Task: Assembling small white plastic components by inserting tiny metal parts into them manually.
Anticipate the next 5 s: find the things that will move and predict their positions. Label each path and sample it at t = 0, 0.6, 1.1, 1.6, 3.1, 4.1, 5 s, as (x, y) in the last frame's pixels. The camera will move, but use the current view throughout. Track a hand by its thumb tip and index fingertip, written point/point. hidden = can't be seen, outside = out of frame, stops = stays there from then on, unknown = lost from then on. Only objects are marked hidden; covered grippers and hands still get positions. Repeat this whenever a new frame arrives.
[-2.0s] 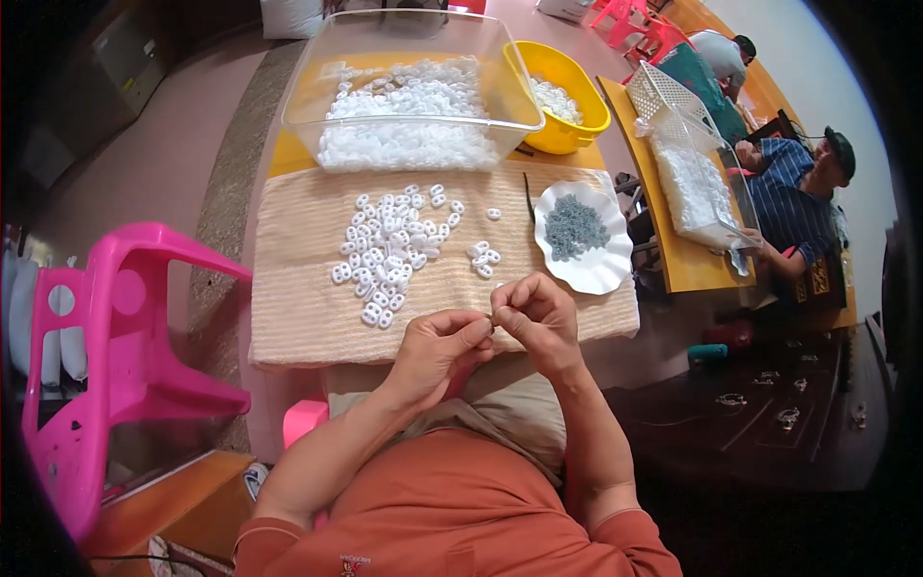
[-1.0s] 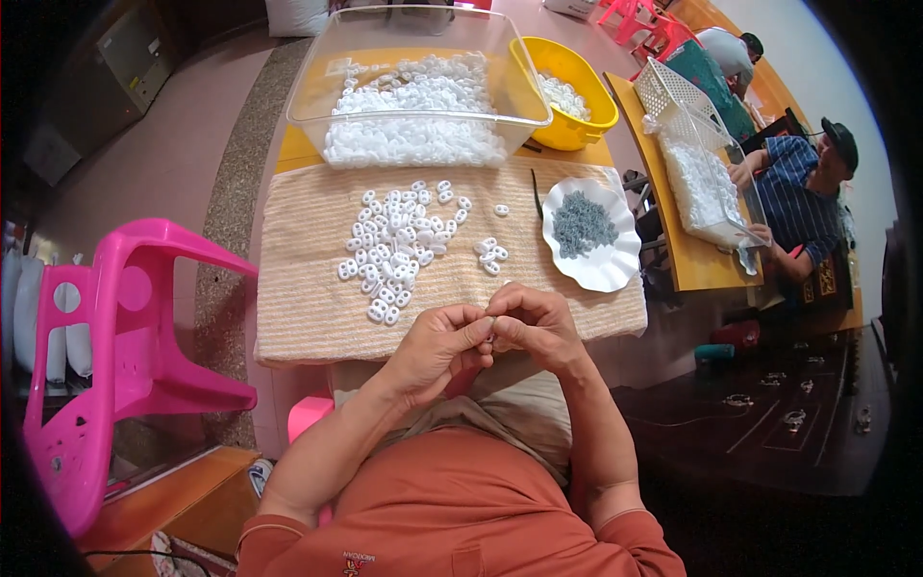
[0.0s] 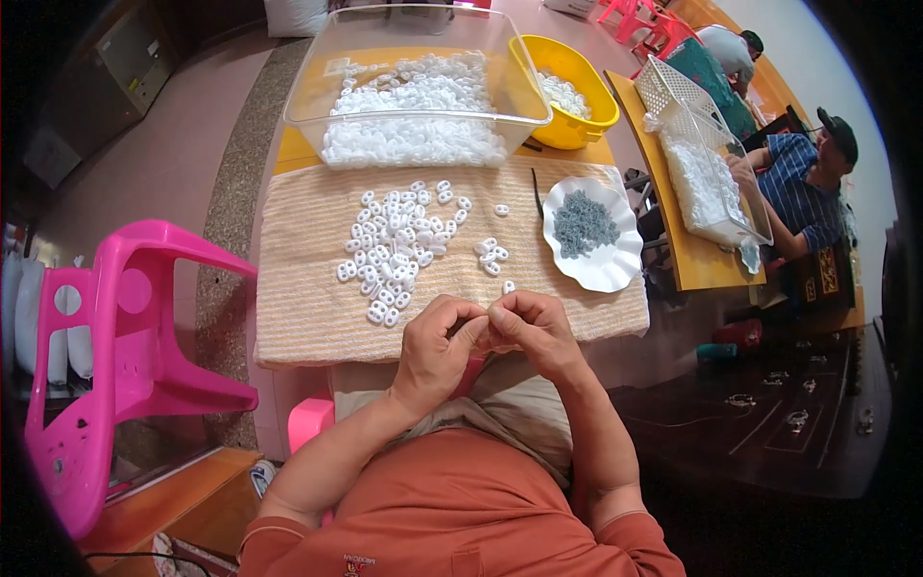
right hand: (497, 309)/(490, 321) (492, 314)/(490, 315) (493, 315)/(490, 314) (496, 315)/(494, 308) (499, 315)/(513, 304) (493, 320)/(489, 306) (492, 319)/(492, 309)

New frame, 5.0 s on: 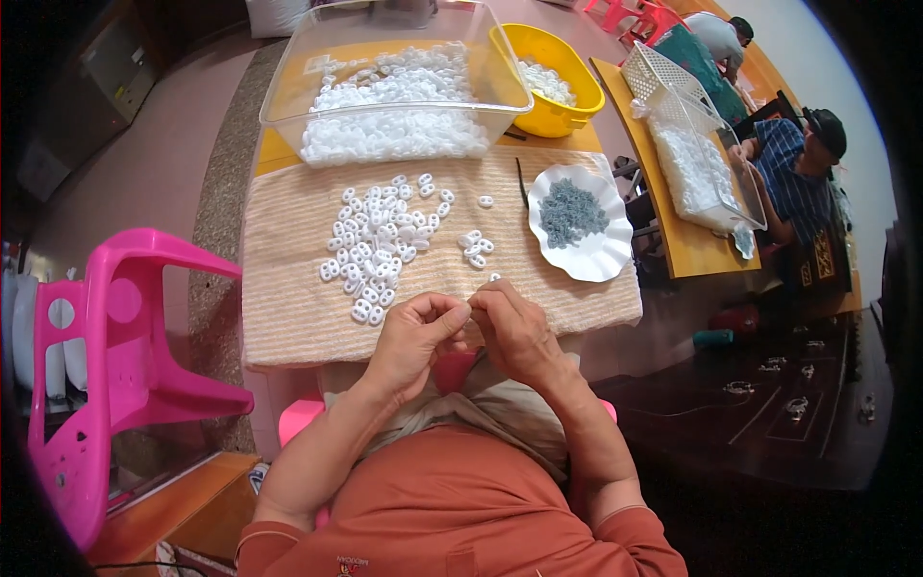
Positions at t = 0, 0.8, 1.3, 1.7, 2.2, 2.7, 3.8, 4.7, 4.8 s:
right hand: (479, 314)/(478, 303) (480, 313)/(475, 301) (486, 303)/(483, 296) (511, 286)/(512, 278) (593, 258)/(595, 250) (488, 322)/(480, 309) (483, 312)/(478, 310) stops

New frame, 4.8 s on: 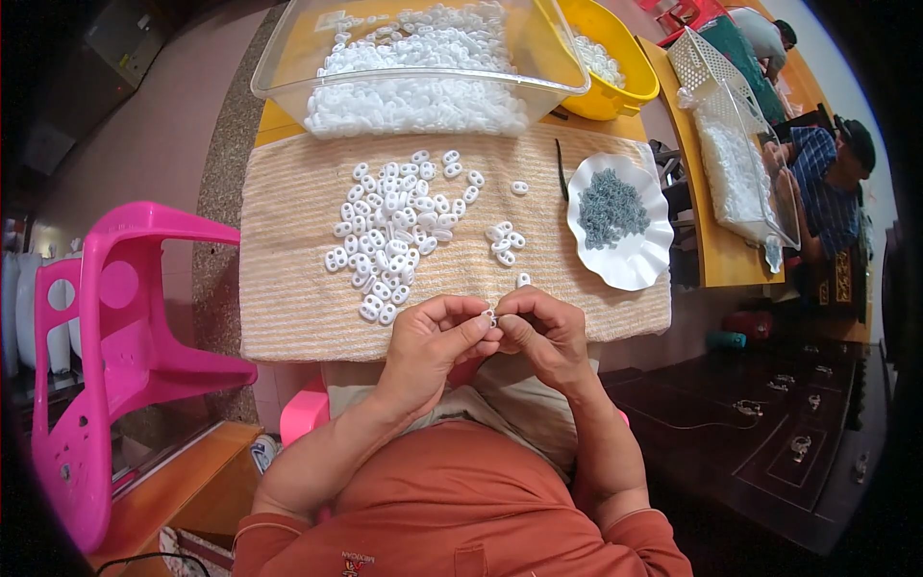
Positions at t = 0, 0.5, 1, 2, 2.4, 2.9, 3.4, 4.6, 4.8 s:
white oval two-hole plastic housing: (505, 258) (505, 258) (505, 258) (501, 260) (503, 270) (505, 283) (494, 301) (503, 304) (504, 303)
right hand: (505, 317)/(501, 315) (499, 320)/(492, 319) (507, 319)/(500, 308) (508, 266)/(517, 257) (511, 274)/(513, 264) (520, 288)/(511, 264) (502, 312)/(492, 287) (508, 318)/(499, 288) (508, 318)/(499, 288)

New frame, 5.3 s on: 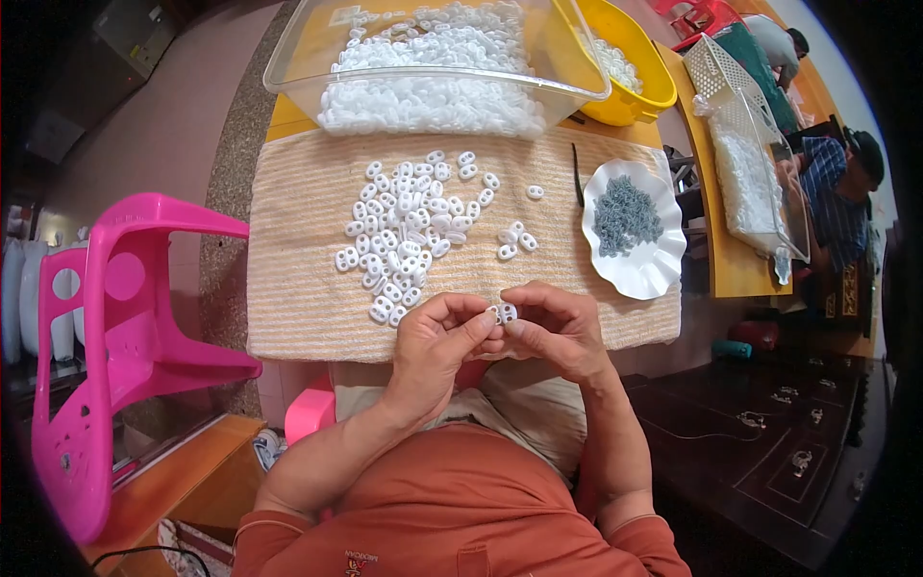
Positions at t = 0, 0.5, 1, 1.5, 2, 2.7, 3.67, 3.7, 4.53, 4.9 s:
right hand: (514, 326)/(505, 296) (512, 327)/(503, 296) (512, 329)/(503, 302) (513, 333)/(503, 304) (515, 337)/(504, 306) (514, 341)/(504, 307) (506, 342)/(495, 309) (506, 341)/(495, 310) (659, 81)/(659, 72) (563, 189)/(560, 176)

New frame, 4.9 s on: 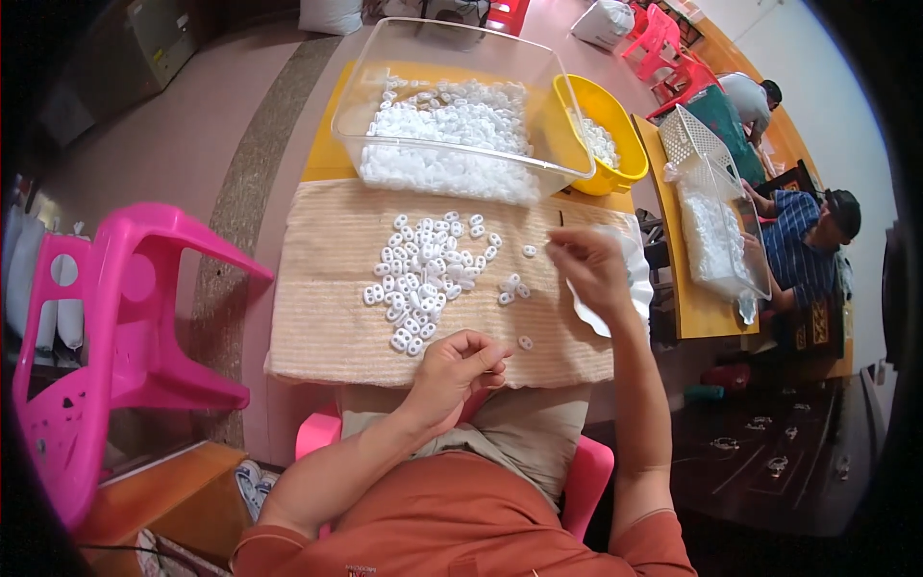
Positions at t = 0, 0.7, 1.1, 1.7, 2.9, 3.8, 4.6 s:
right hand: (553, 249)/(551, 239) (499, 271)/(501, 262) (502, 291)/(505, 283) (520, 286)/(516, 280) (462, 294)/(450, 275) (451, 285)/(441, 274) (456, 288)/(459, 283)

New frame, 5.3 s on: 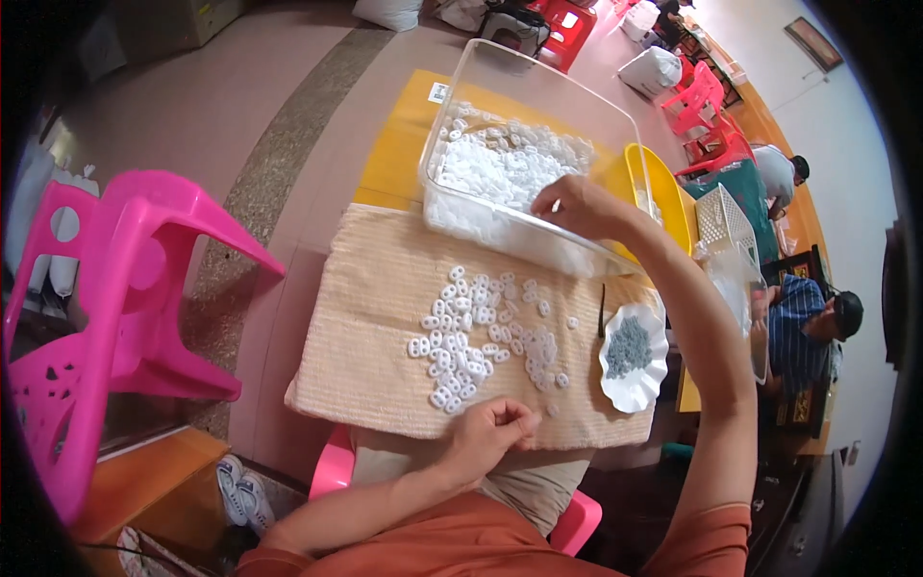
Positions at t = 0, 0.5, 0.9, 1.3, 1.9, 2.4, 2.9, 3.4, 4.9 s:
handful of white plastic parts: hidden hidden (485, 166) (511, 170) (568, 148) (566, 194) (564, 219) (570, 205) (578, 187)
left hand: (535, 417)/(533, 421) (536, 420)/(534, 422) (536, 421)/(535, 424) (537, 421)/(536, 424) (536, 422)/(536, 423) (537, 420)/(536, 423) (536, 418)/(534, 421) (538, 420)/(534, 423) (509, 345)/(518, 325)
right hand: (545, 212)/(539, 205) (518, 172)/(512, 153) (474, 176)/(484, 168) (504, 178)/(508, 175) (565, 160)/(563, 149) (561, 200)/(569, 192) (564, 245)/(557, 226) (560, 224)/(562, 216) (560, 199)/(564, 192)

